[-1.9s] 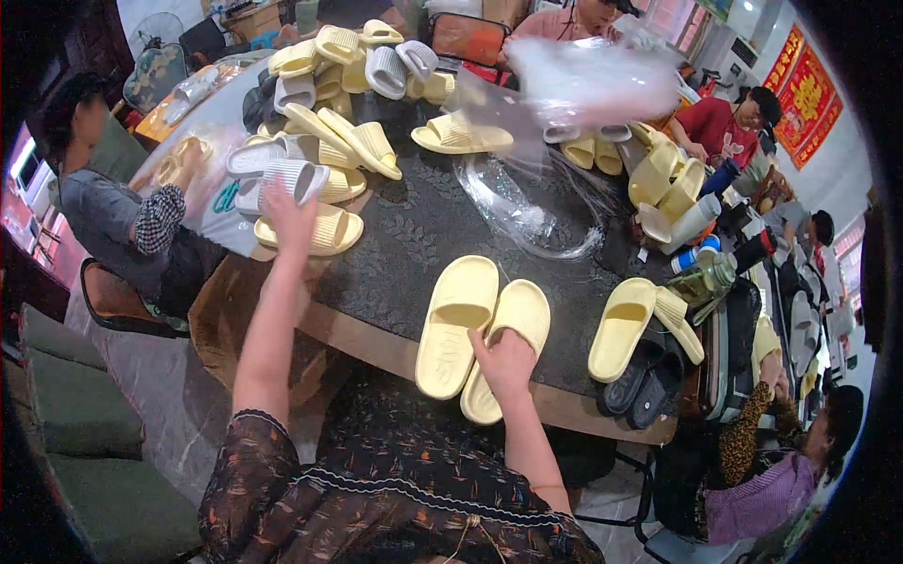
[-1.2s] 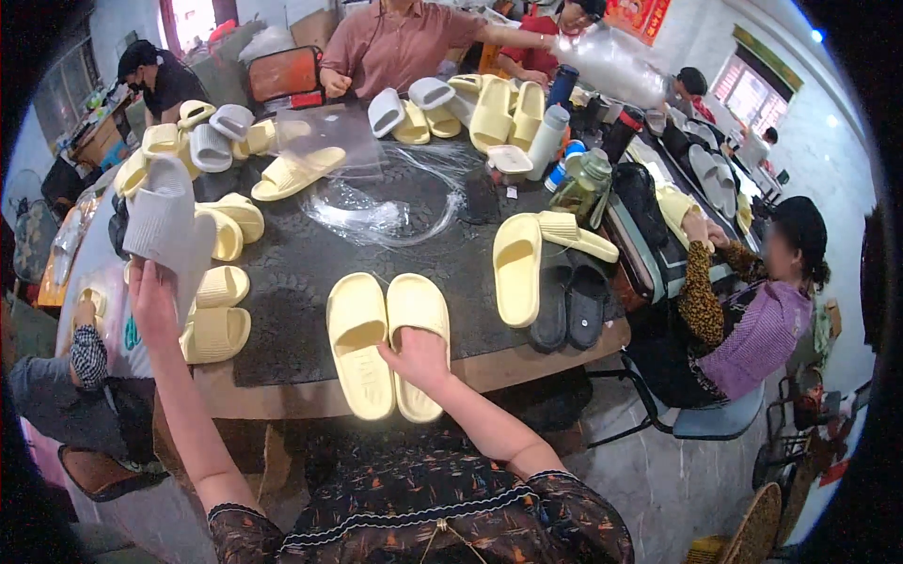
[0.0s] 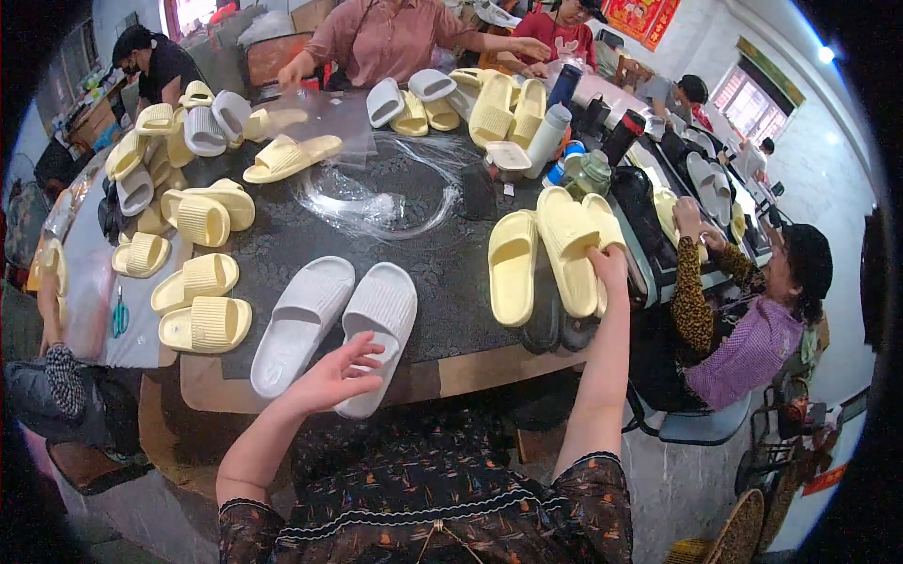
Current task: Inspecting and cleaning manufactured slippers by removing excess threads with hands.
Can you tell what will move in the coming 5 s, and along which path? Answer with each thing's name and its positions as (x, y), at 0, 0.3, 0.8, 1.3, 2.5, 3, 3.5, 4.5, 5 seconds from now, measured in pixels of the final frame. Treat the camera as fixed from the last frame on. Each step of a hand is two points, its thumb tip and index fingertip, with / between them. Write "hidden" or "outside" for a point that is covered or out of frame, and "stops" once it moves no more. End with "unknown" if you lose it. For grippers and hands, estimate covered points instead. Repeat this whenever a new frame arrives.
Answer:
yellow slipper: (567, 251) (566, 259) (551, 260) stops
yellow slipper: (604, 243) (603, 247) (604, 261) stops
light grey slipper: (377, 333) (374, 338) (389, 338) (412, 343) stops
light grey slipper: (302, 323) (309, 323) (332, 337) (353, 353) (356, 360) stops
left hand: (377, 382)/(373, 335) (301, 321)/(293, 294) (321, 355)/(297, 322) (331, 341)/(316, 306) (375, 257)/(374, 253) (375, 263)/(378, 261) stops
right hand: (590, 247)/(597, 254) (583, 277)/(612, 254) (426, 343)/(437, 294) (434, 331)/(424, 303) (393, 257)/(393, 260) stops

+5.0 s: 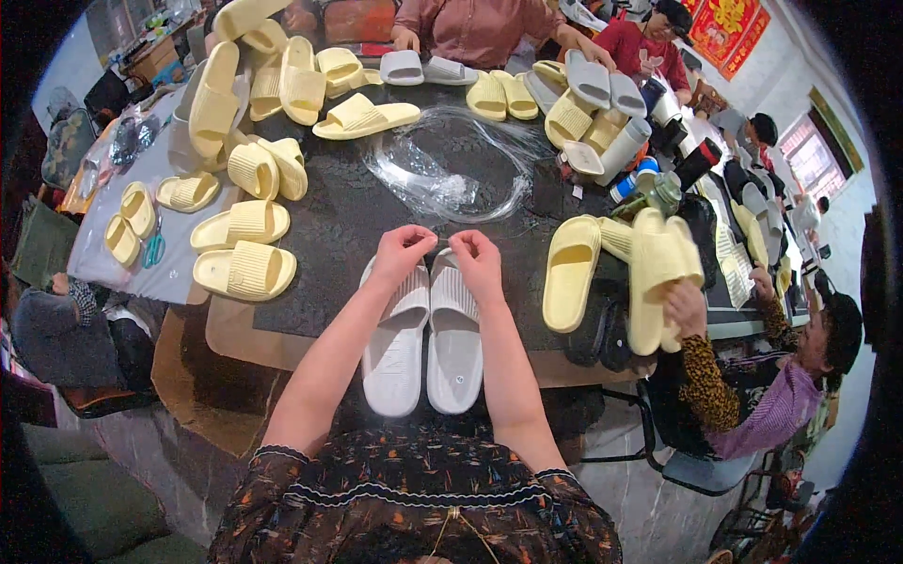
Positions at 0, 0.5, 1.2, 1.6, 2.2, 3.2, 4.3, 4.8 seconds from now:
right hand: (449, 241)/(451, 242) (448, 242)/(449, 243) (450, 241)/(451, 242) (456, 239)/(457, 241) (447, 242)/(450, 233) outside outside outside

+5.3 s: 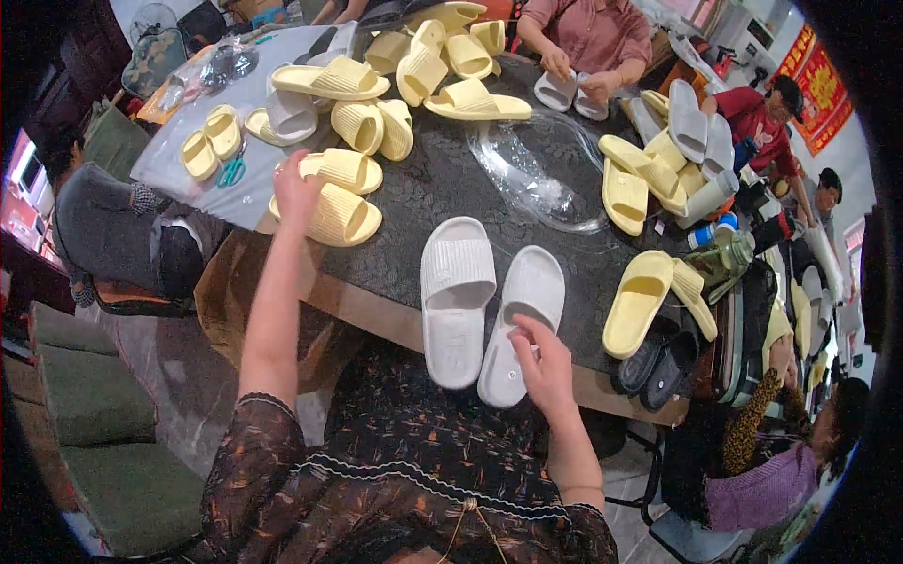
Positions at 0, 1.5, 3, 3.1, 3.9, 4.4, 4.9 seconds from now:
light grey slipper: (523, 323) (702, 328) (709, 342) stops
light grey slipper: (456, 302) (683, 300) stops
yellow ribbed slipper: (329, 214) (508, 336) stops
yellow ribbed slipper: (336, 172) (455, 308) (455, 318) stops
left hand: (309, 176)/(306, 153) (459, 302)/(459, 289) (511, 246)/(503, 248) (511, 245)/(504, 248) (509, 242)/(507, 235) stops
right hand: (509, 341)/(515, 331) (688, 311)/(707, 306) (505, 263)/(510, 260) (505, 265)/(511, 261) (516, 248)/(516, 249) stops

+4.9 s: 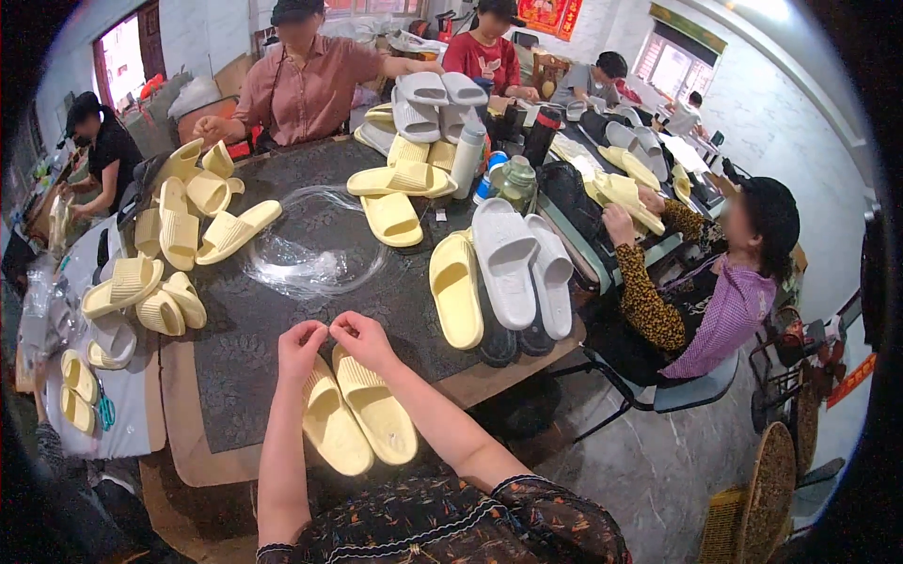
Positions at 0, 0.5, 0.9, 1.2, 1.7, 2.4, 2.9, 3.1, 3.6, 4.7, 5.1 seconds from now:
right hand: (332, 330)/(334, 330) (330, 331)/(332, 330) (330, 333)/(332, 332) (330, 337)/(333, 334) (329, 337)/(332, 336) (338, 329)/(340, 328) (342, 327)/(345, 329) (346, 324)/(348, 324) (353, 320)/(354, 320) (332, 330)/(333, 329) (329, 333)/(331, 330)

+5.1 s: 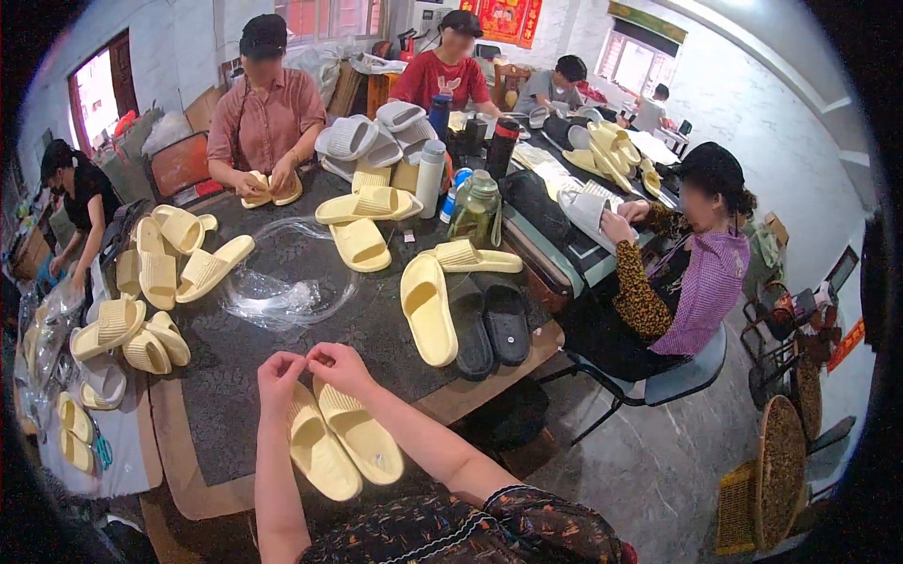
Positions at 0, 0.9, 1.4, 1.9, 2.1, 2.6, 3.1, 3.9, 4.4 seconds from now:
yellow ribbed slipper: (358, 429) (358, 429) (346, 416) (340, 401) (336, 401) (419, 355) (514, 276) (474, 303) (474, 303)
yellow ribbed slipper: (320, 441) (320, 441) (320, 441) (316, 438) (311, 436) (369, 386) (481, 277) (467, 283) (467, 283)
yellow ribbed slipper: (147, 351) (147, 351) (147, 351) (161, 347) (179, 376) (286, 414) (281, 417) (342, 400) (365, 407)
yellow ribbed slipper: (171, 338) (171, 338) (171, 338) (171, 338) (161, 337) (214, 396) (216, 393) (291, 424) (310, 438)
left hand: (299, 359)/(299, 361) (288, 354)/(288, 357) (249, 341)/(234, 335) (148, 341)/(142, 348) (177, 359)/(176, 364) (256, 399)/(272, 401) (210, 394)/(191, 371) (271, 428)/(254, 410) (290, 389)/(274, 374)
right hand: (310, 361)/(312, 359) (315, 354)/(317, 349) (342, 443)/(357, 426) (325, 425)/(347, 421) (319, 425)/(341, 419) (404, 383)/(414, 374) (492, 273)/(507, 268) (353, 393)/(341, 369) (374, 397)/(367, 377)

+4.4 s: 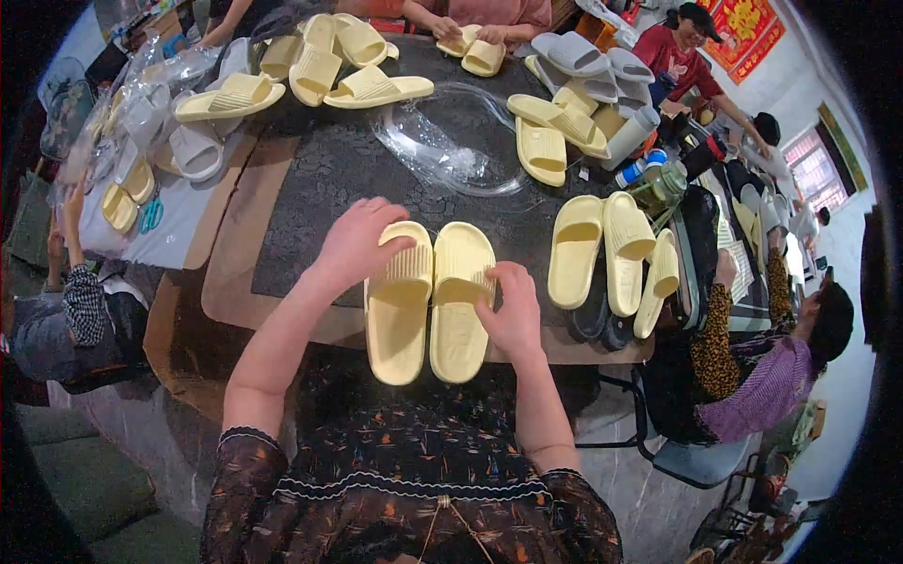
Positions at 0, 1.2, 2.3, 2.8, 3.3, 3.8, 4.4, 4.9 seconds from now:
left hand: (412, 243)/(402, 219) (433, 215)/(434, 213) stops
right hand: (485, 297)/(492, 275) (443, 217)/(444, 218) stops

